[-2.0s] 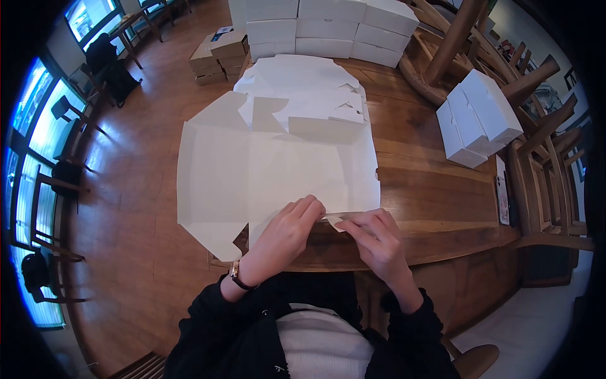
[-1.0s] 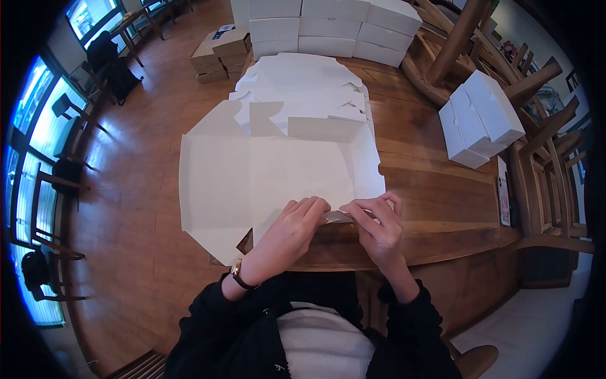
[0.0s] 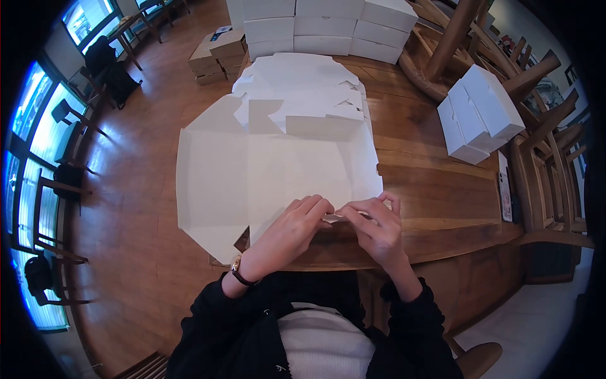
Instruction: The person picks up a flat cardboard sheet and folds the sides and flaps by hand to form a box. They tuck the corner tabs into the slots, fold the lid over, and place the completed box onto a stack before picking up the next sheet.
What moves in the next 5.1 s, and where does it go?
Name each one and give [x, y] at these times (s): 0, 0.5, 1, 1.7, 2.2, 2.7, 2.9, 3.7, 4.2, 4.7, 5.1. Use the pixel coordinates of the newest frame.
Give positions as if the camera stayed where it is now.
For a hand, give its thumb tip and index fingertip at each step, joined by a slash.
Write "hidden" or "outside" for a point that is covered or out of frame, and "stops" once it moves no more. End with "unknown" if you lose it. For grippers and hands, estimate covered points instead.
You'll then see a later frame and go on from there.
white cardboard box: [284, 171] [284, 170] [282, 170] [281, 166] [300, 158] [319, 167] [322, 164] [315, 175] [314, 176] [310, 176] [309, 174]
left hand: [323, 224]/[327, 213] [322, 227]/[327, 217] [322, 226]/[324, 218] [298, 229]/[312, 220] [286, 237]/[301, 225] [252, 213]/[262, 211] [251, 200]/[261, 198] [299, 260]/[297, 247] [294, 248]/[291, 247] [295, 246]/[291, 245] [299, 246]/[294, 245]
right hand: [349, 219]/[339, 210] [345, 218]/[340, 213] [337, 223]/[331, 219] [337, 222]/[323, 204] [361, 226]/[359, 197] [410, 173]/[415, 144] [401, 176]/[400, 153] [362, 239]/[350, 228] [354, 229]/[350, 223] [335, 249]/[329, 238] [336, 239]/[331, 230]

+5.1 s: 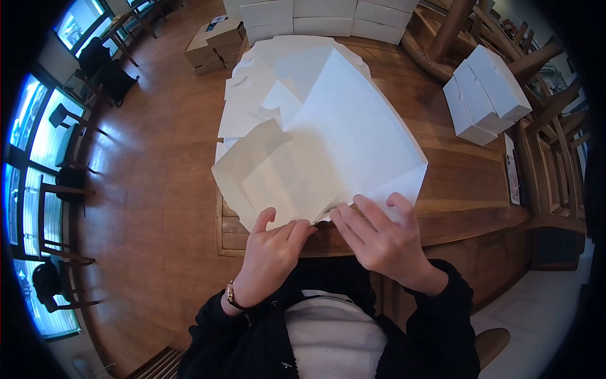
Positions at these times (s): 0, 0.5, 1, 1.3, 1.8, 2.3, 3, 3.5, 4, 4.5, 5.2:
white cardboard box: [318, 154] [316, 150] [318, 148] [318, 149] [318, 148] [306, 151] [304, 151] [294, 155] [281, 157] [325, 148] [368, 170]
left hand: [310, 231]/[305, 230] [303, 234]/[312, 223] [308, 230]/[310, 226] [306, 234]/[313, 227] [307, 231]/[311, 223] [312, 229]/[298, 233] [312, 223]/[297, 228] [309, 226]/[302, 225] [306, 229]/[303, 223] [224, 202]/[230, 176] [269, 183]/[302, 192]
right hand: [349, 222]/[344, 212] [350, 223]/[345, 212] [355, 218]/[349, 209] [354, 217]/[348, 208] [353, 218]/[349, 208] [347, 214]/[345, 206] [345, 211]/[338, 206] [342, 223]/[344, 215] [331, 233]/[326, 211] [402, 179]/[392, 167] [404, 171]/[411, 153]

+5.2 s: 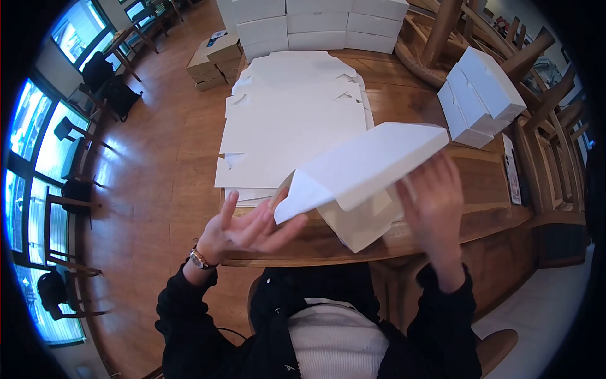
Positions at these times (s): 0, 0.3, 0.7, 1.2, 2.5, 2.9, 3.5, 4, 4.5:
white cardboard box: [360, 180] [336, 155] [309, 152] [305, 158] [313, 167] [315, 163] [313, 167] [315, 166] [337, 170]
left hand: [269, 196]/[298, 203] [291, 233]/[295, 205] [292, 223]/[303, 217] [307, 228]/[315, 217] [325, 242]/[330, 232] [322, 238]/[330, 225] [323, 245]/[331, 233] [335, 237]/[338, 229] [347, 235]/[355, 225]
right hand: [395, 179]/[401, 161] [359, 222]/[359, 206] [354, 216]/[349, 199] [348, 221]/[348, 211] [352, 231]/[350, 224] [363, 235]/[359, 223] [359, 238]/[359, 226] [359, 233]/[361, 224] [362, 233]/[364, 223]

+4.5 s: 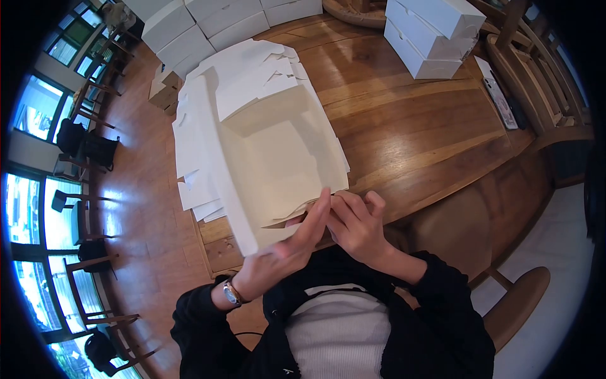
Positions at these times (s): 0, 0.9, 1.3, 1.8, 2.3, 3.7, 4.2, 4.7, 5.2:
white cardboard box: [270, 159] [252, 164] [264, 160] [269, 151] [283, 170] [250, 168] [251, 148] [232, 162] [230, 166]
left hand: [299, 225]/[305, 212] [278, 230]/[276, 215] [284, 227]/[285, 210] [269, 227]/[278, 210] [224, 207]/[223, 194] [197, 197]/[162, 171] [308, 224]/[289, 216] [277, 203]/[272, 207] [243, 190]/[236, 176]
right hand: [324, 216]/[322, 204] [317, 215]/[314, 204] [318, 218]/[314, 208] [331, 206]/[330, 196] [272, 237]/[263, 221] [311, 135]/[310, 101] [296, 139]/[308, 119] [276, 170]/[293, 131] [287, 197]/[257, 135]

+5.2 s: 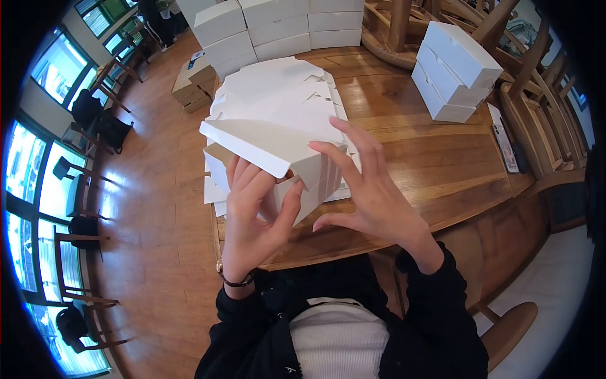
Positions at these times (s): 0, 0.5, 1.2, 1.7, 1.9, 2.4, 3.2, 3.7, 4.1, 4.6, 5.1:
white cardboard box: [284, 166] [293, 153] [321, 126] [299, 146] [298, 146] [317, 133] [294, 142] [297, 135] [357, 127] [354, 185] [350, 191]
left hand: [293, 189]/[290, 175] [220, 225]/[184, 175] [295, 223]/[208, 142] [297, 203]/[295, 160] [296, 201]/[291, 165] [296, 198]/[278, 170] [301, 191]/[287, 158] [310, 199]/[275, 145] [208, 203]/[201, 143] [311, 234]/[276, 200] [296, 213]/[268, 210]
right hand: [323, 203]/[318, 143] [341, 202]/[368, 122] [352, 185]/[391, 135] [321, 213]/[301, 188] [324, 200]/[313, 165] [370, 148]/[395, 111] [317, 211]/[305, 169] [327, 194]/[326, 134] [432, 143]/[416, 102] [421, 148]/[386, 144] [420, 156]/[386, 153]

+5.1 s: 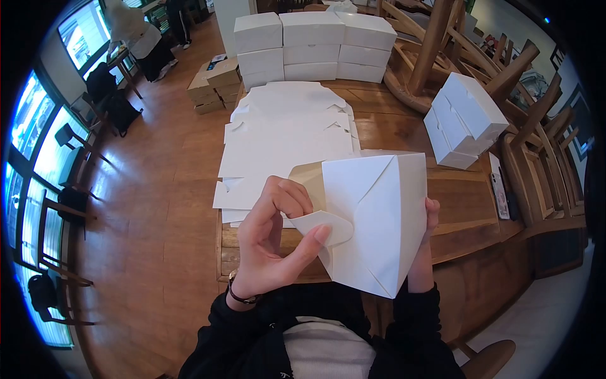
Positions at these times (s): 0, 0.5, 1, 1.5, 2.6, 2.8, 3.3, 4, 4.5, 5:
white cardboard box: [365, 220] [368, 220] [371, 202] [354, 214] [328, 254] [327, 257] stops
left hand: [324, 232]/[302, 226] [342, 247]/[315, 185] [342, 247]/[294, 163] [321, 245]/[293, 167] [302, 293]/[323, 255] [316, 293]/[326, 254] [326, 291]/[330, 267] [362, 288]/[346, 251] [358, 295]/[363, 262] [358, 298]/[371, 267]
right hand: [425, 197]/[395, 190] [428, 204]/[397, 190] [410, 228]/[405, 188] [376, 234]/[391, 177] [369, 273]/[360, 245] [376, 253]/[357, 244] [377, 259]/[350, 244] [389, 242]/[349, 241] [389, 254]/[349, 245] [386, 257]/[350, 247]

